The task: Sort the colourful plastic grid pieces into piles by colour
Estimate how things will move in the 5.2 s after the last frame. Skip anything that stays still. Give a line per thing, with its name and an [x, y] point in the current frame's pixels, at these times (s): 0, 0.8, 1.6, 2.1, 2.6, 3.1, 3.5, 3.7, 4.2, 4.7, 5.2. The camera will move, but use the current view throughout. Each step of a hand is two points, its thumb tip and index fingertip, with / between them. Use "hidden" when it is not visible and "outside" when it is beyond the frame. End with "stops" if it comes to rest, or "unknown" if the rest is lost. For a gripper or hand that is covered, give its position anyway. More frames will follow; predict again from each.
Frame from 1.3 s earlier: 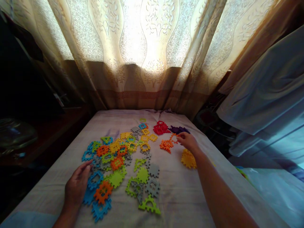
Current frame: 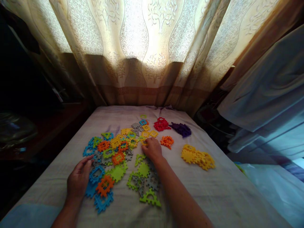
yellow grid piece with round opening: [144, 144] [203, 150] hidden hidden hidden hidden hidden hidden hidden hidden hidden
yellow open grid piece: [133, 142] [133, 142] [133, 142] [133, 145] [171, 149] [201, 164] hidden hidden hidden hidden hidden
right hand: [144, 145]/[145, 143] [201, 146]/[202, 145] [150, 149]/[146, 146] [135, 148]/[135, 141] [172, 155]/[174, 149] [197, 165]/[200, 161] [187, 169]/[183, 162] [170, 161]/[165, 154] [154, 138]/[154, 135] [163, 137]/[161, 138] [207, 151]/[203, 149]

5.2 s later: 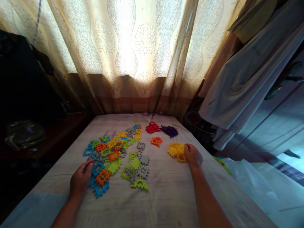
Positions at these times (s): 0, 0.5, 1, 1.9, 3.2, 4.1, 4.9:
small yellow grid piece: [138, 131] [138, 131] [138, 131] [149, 136] hidden hidden hidden
yellow toothed grid piece: [138, 137] [138, 137] [138, 137] [138, 137] [140, 141] [149, 137] [189, 151]
right hand: [187, 146]/[185, 145] [164, 144]/[161, 142] [142, 136]/[143, 134] [149, 140]/[151, 136] [142, 144]/[143, 141] [150, 140]/[148, 138] [186, 149]/[187, 145]

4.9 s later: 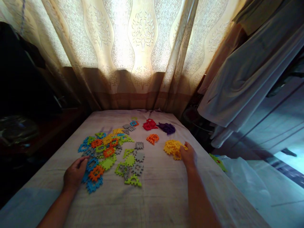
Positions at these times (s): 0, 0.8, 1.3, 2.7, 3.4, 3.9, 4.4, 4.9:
yellow toothed grid piece: [108, 139] [108, 139] [107, 140] [178, 146] hidden hidden hidden hidden
solid yellow grid piece: [118, 131] [118, 131] [118, 131] [118, 131] [118, 131] [116, 133] [121, 131] [153, 144]
right hand: [182, 146]/[183, 142] [127, 146]/[124, 143] [107, 144]/[107, 144] [177, 143]/[176, 143] [129, 140]/[127, 139] [117, 135]/[116, 131] [121, 134]/[120, 130] [149, 144]/[151, 140]

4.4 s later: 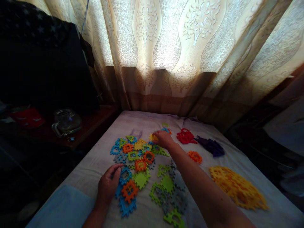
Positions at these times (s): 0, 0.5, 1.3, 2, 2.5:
solid yellow grid piece: [154, 137] [200, 168] hidden hidden hidden
left hand: [119, 168]/[122, 165] [120, 168]/[122, 165] [121, 167]/[122, 165] [124, 163]/[125, 157] [139, 147]/[139, 146]
right hand: [154, 141]/[152, 136] [195, 166]/[196, 160] [234, 171]/[225, 165] [195, 185]/[189, 182] [202, 193]/[196, 191]

